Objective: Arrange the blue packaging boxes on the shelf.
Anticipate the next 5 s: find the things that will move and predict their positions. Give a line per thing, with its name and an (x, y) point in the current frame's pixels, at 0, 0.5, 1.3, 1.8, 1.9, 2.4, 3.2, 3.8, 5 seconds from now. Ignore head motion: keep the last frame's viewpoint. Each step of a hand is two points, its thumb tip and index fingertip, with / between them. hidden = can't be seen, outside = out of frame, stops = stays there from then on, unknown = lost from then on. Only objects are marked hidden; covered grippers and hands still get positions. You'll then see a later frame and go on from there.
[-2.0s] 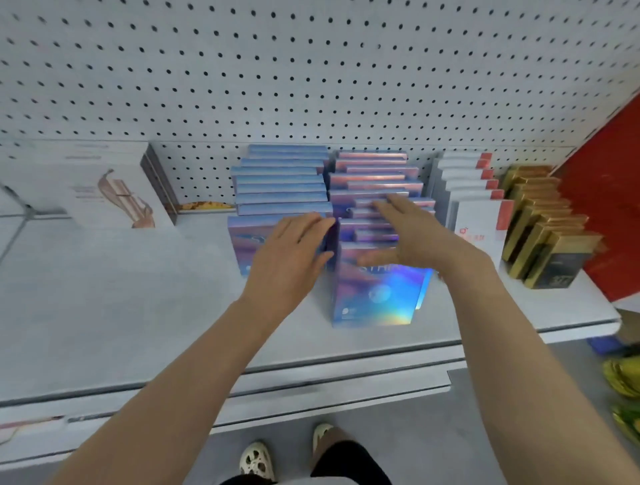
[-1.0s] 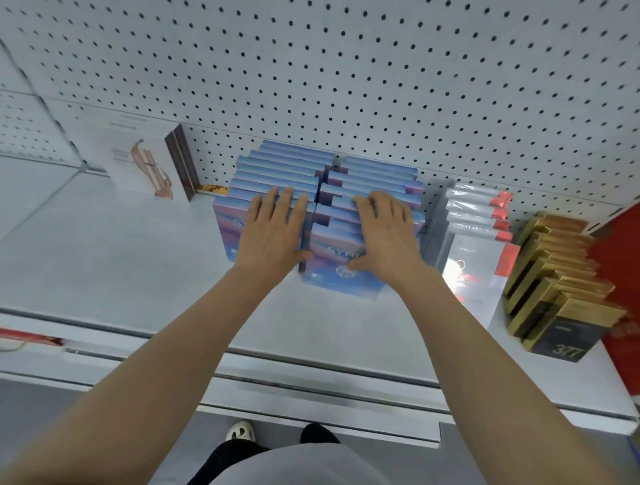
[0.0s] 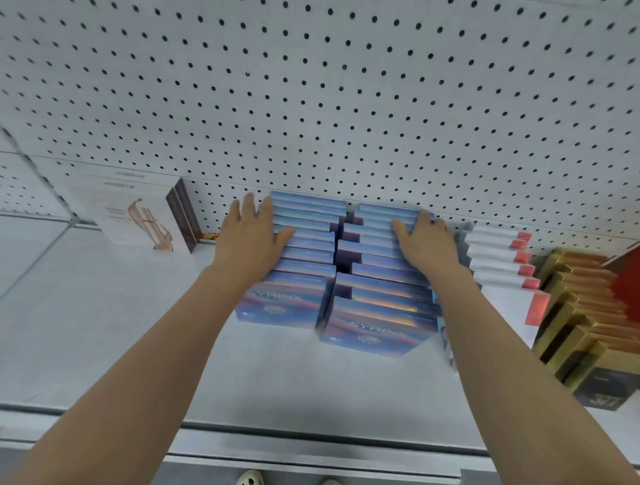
row of blue boxes: (295, 258) (293, 257) (292, 256) (295, 258) (295, 259) (290, 260) (290, 260) (296, 259) (288, 269)
row of blue boxes: (382, 280) (378, 278) (374, 267) (376, 277) (377, 278) (377, 280) (377, 280) (376, 282) (377, 275)
left hand: (289, 228)/(265, 197) (292, 224)/(265, 196) (295, 239)/(268, 217) (301, 271)/(269, 238) (302, 270)/(269, 237) (321, 329)/(316, 299) (356, 443)/(338, 405) (305, 317)/(273, 246) (239, 318)/(242, 299)
right hand: (397, 221)/(424, 215) (401, 230)/(400, 228) (393, 240)/(424, 229) (388, 262)/(415, 252) (387, 263)/(415, 249) (396, 294)/(393, 277) (370, 466)/(385, 366) (391, 332)/(421, 270) (389, 285)/(409, 266)

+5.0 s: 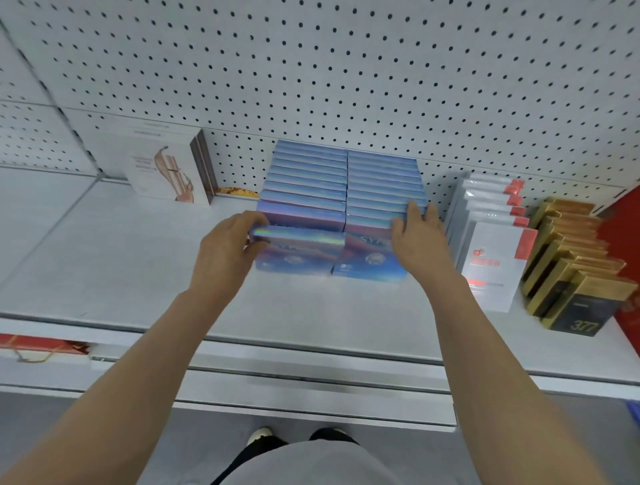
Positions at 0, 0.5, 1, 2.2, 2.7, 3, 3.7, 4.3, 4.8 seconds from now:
left hand: (262, 241)/(264, 223) (301, 246)/(308, 189) (293, 254)/(308, 196) (310, 166)/(291, 144) (310, 167)/(288, 145) (321, 165)/(298, 138) (295, 243)/(296, 174) (296, 250)/(323, 201) (297, 251)/(320, 205)
right hand: (393, 218)/(410, 204) (371, 257)/(389, 198) (371, 259)/(384, 204) (380, 170)/(403, 158) (379, 171)/(403, 162) (376, 172)/(399, 159) (369, 250)/(398, 187) (370, 260)/(380, 205) (371, 258)/(378, 209)

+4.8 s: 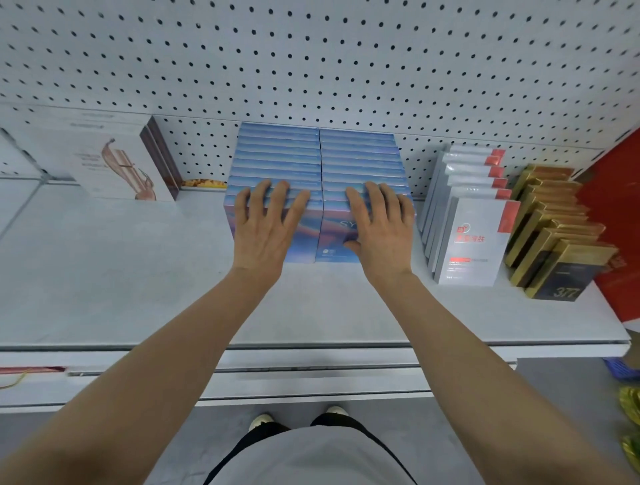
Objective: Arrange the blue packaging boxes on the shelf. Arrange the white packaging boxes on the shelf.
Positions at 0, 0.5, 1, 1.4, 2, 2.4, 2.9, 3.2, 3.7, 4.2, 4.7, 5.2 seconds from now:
row of blue boxes: (275, 190) (276, 190) (257, 184) (257, 184) (257, 184) (257, 184) (257, 184) (257, 184) (257, 184) (257, 184) (257, 184) (272, 208)
row of blue boxes: (362, 194) (363, 197) (346, 188) (346, 188) (346, 188) (346, 188) (346, 188) (346, 188) (346, 188) (346, 188) (346, 188) (357, 198)
row of white boxes with red corners: (469, 214) (469, 214) (469, 214) (469, 215) (461, 182) (457, 184) (456, 184) (456, 185) (455, 186) (465, 185) (472, 186) (472, 186)
left hand: (274, 243)/(293, 193) (305, 238)/(305, 191) (440, 236)/(457, 200) (464, 246)/(452, 184) (473, 199)/(445, 164) (477, 208)/(438, 152) (479, 206)/(452, 157) (481, 206)/(460, 160) (474, 208)/(451, 163) (475, 206)/(461, 170) (375, 322)/(361, 294) (287, 349)/(294, 309)
right hand: (352, 244)/(356, 192) (353, 230)/(379, 191) (455, 235)/(484, 181) (488, 247)/(492, 182) (470, 196)/(496, 156) (481, 156)/(499, 137) (471, 206)/(495, 141) (474, 201)/(495, 140) (478, 203)/(494, 142) (493, 210)/(502, 158) (413, 305)/(414, 269) (361, 341)/(353, 292)

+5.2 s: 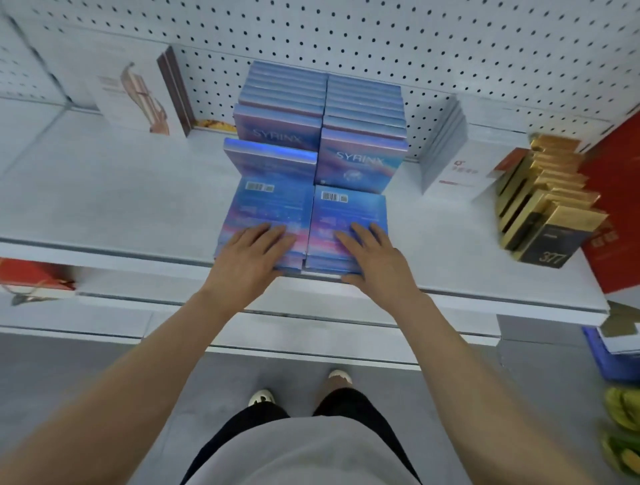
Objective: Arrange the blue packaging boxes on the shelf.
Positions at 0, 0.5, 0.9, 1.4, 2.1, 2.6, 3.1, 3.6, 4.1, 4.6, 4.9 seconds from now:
row of blue boxes: (275, 150) (273, 136) (276, 136) (282, 140) (275, 139) (276, 140) (277, 137) (277, 136) (277, 135) (277, 142) (278, 142)
left hand: (275, 276)/(285, 238) (284, 154)/(289, 122) (285, 160)/(285, 113) (284, 169)/(257, 103) (285, 191)/(305, 124) (286, 186)/(303, 127) (300, 169)/(299, 123) (301, 172)/(299, 127) (288, 163)/(292, 139) (289, 155)/(297, 145) (289, 176)/(293, 122)
right hand: (345, 278)/(342, 232) (341, 271)/(330, 218) (350, 170)/(352, 136) (346, 169)/(388, 115) (352, 192)/(359, 130) (349, 188)/(359, 132) (345, 170)/(369, 128) (346, 176)/(368, 129) (357, 173)/(357, 151) (352, 158)/(352, 154) (346, 173)/(350, 134)

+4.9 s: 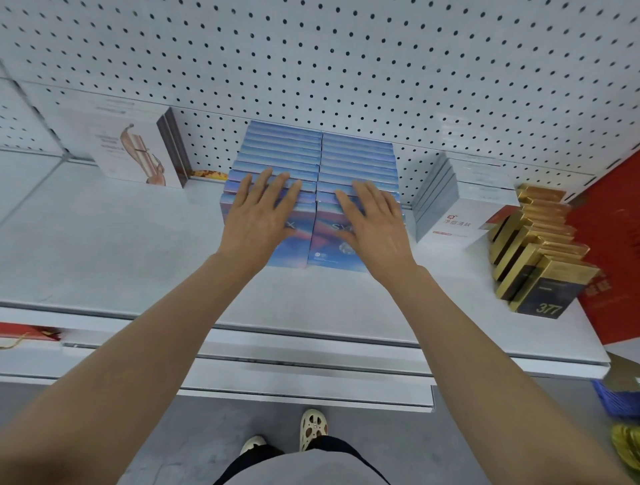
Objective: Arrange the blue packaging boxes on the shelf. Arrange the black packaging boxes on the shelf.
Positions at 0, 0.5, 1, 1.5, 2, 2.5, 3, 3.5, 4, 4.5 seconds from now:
row of black and gold boxes: (540, 252) (540, 252) (540, 252) (540, 252) (548, 250) (546, 230) (552, 228) (538, 234) (540, 234) (563, 230)
left hand: (285, 233)/(290, 184) (287, 240)/(296, 185) (296, 235)/(296, 187) (369, 249)/(376, 230) (533, 296)/(507, 248) (530, 274)/(520, 230) (560, 279)/(528, 220) (535, 199)/(506, 194) (538, 204)/(528, 192) (585, 251)/(537, 223)
right hand: (343, 230)/(346, 194) (337, 240)/(344, 193) (337, 239)/(350, 191) (429, 259)/(446, 216) (550, 292)/(572, 233) (538, 272)/(559, 231) (567, 233)/(570, 215) (560, 193)/(556, 192) (559, 197)/(552, 185) (577, 213)/(565, 203)

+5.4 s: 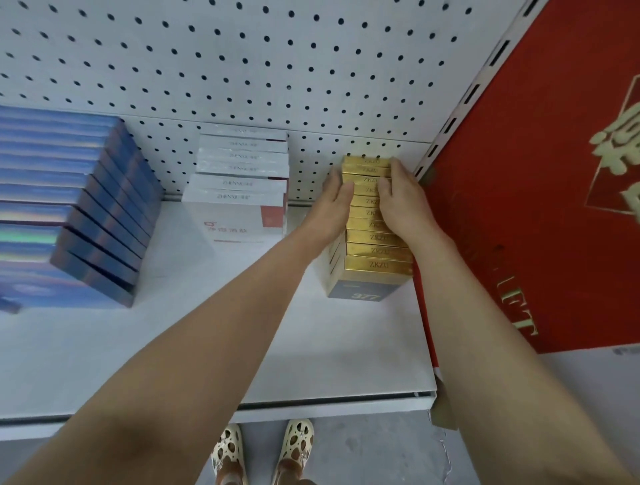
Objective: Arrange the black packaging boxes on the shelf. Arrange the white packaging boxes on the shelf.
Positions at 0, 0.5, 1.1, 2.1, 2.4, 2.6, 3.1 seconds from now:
left hand: (351, 181)/(351, 169) (350, 190)/(349, 176) (328, 298)/(329, 240) (234, 236)/(205, 188) (225, 225)/(212, 183) (228, 225)/(216, 186) (236, 226)/(212, 180)
right hand: (381, 177)/(386, 166) (377, 183)/(381, 163) (350, 303)/(373, 217) (260, 238)/(265, 142) (261, 209)/(267, 141) stops

